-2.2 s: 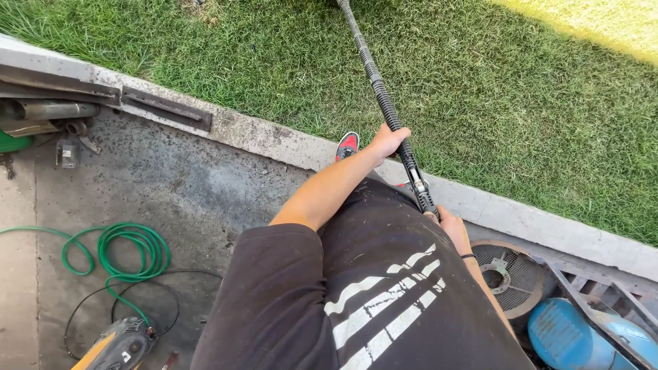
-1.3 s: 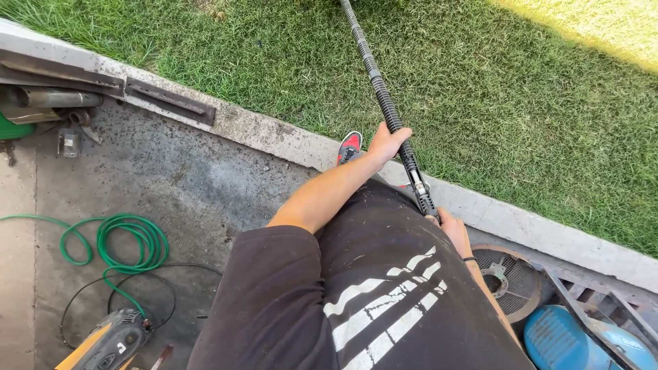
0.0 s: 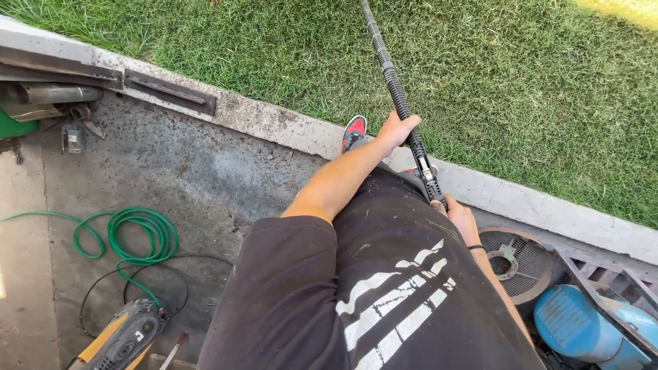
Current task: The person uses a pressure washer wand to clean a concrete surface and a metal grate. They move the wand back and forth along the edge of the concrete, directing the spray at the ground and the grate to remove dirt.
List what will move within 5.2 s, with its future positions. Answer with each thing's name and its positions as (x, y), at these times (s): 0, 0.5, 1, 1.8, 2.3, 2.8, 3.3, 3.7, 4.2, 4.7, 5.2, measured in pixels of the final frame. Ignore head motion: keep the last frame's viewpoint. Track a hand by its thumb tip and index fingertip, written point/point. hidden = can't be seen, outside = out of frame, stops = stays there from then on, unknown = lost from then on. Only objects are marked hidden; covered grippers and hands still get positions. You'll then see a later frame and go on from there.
black pressure washer wand: (399, 100) (398, 97) (400, 99) (399, 97) (393, 95) (391, 96) (391, 97) (388, 95) (387, 95) (389, 95) (383, 94)
left hand: (422, 120)/(410, 121) (422, 119)/(408, 118) (427, 120)/(413, 120) (424, 118)/(411, 119) (419, 112)/(404, 110) (414, 114)/(402, 114) (411, 111)/(397, 111) (413, 111)/(398, 110) (413, 113)/(400, 112) (415, 109)/(397, 107) (410, 115)/(398, 117)

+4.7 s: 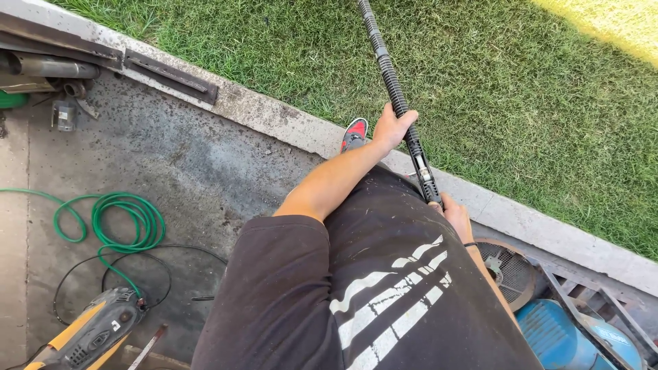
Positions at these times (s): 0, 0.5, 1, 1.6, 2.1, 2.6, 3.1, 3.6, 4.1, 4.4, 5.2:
black pressure washer wand: (398, 99) (391, 98) (395, 98) (390, 101) (396, 99) (386, 94) (352, 107) (294, 146) (251, 139) (207, 139) (213, 158)
left hand: (423, 114)/(405, 111) (416, 121)/(403, 121) (418, 117)/(400, 115) (416, 124)/(404, 124) (422, 118)/(405, 115) (406, 117)/(391, 113) (368, 143)/(361, 140) (310, 191)/(307, 181) (259, 186)/(260, 175) (212, 174)/(217, 162) (217, 191)/(223, 180)
right hand: (429, 202)/(431, 203) (426, 202)/(428, 205) (432, 206)/(431, 204) (427, 203)/(430, 211) (430, 204)/(433, 210) (413, 206)/(416, 207) (377, 225)/(382, 220) (302, 263)/(309, 265) (239, 253)/(249, 253) (178, 239)/(191, 242) (161, 250)/(174, 252)

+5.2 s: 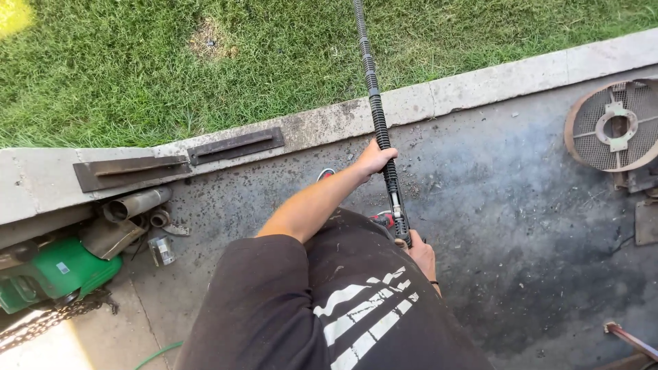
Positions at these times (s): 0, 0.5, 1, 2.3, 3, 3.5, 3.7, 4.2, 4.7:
black pressure washer wand: (379, 121) (380, 123) (374, 126) (376, 126) (367, 132) (350, 174) (340, 187) (323, 167) (309, 122)
left hand: (397, 154)/(388, 149) (397, 154)/(386, 149) (395, 158)/(385, 155) (399, 157)/(389, 154) (386, 167)/(377, 163) (367, 204)/(361, 200) (356, 217)/(351, 209) (340, 199)/(333, 193) (324, 156)/(319, 151)
right hand: (397, 237)/(402, 238) (398, 236)/(403, 237) (401, 236)/(403, 241) (399, 235)/(405, 237) (383, 247)/(388, 252) (360, 290)/(367, 290) (344, 304)/(352, 303) (322, 284)/(330, 287) (297, 234)/(303, 242)

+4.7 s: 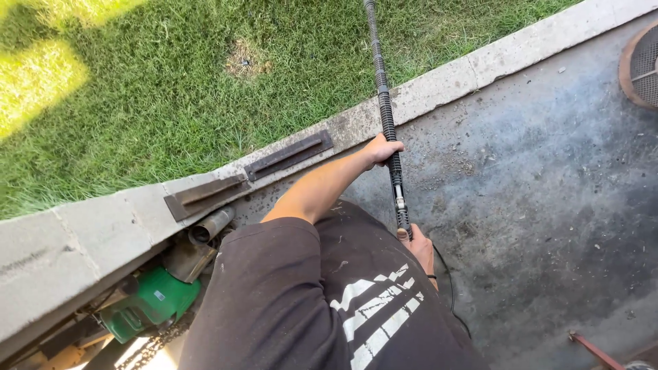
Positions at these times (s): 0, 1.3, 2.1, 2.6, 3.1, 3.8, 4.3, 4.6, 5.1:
black pressure washer wand: (388, 118) (365, 111) (365, 112) (360, 111) (353, 111) (348, 115) (353, 116) (357, 116) (363, 116)
left hand: (404, 149)/(394, 145) (381, 144)/(371, 140) (383, 145)/(373, 140) (381, 143)/(369, 139) (376, 144)/(366, 140) (371, 147)/(359, 145) (374, 148)/(364, 147) (378, 148)/(368, 149) (382, 148)/(372, 147)
right hand: (402, 228)/(404, 235) (375, 223)/(378, 228) (382, 224)/(383, 229) stops

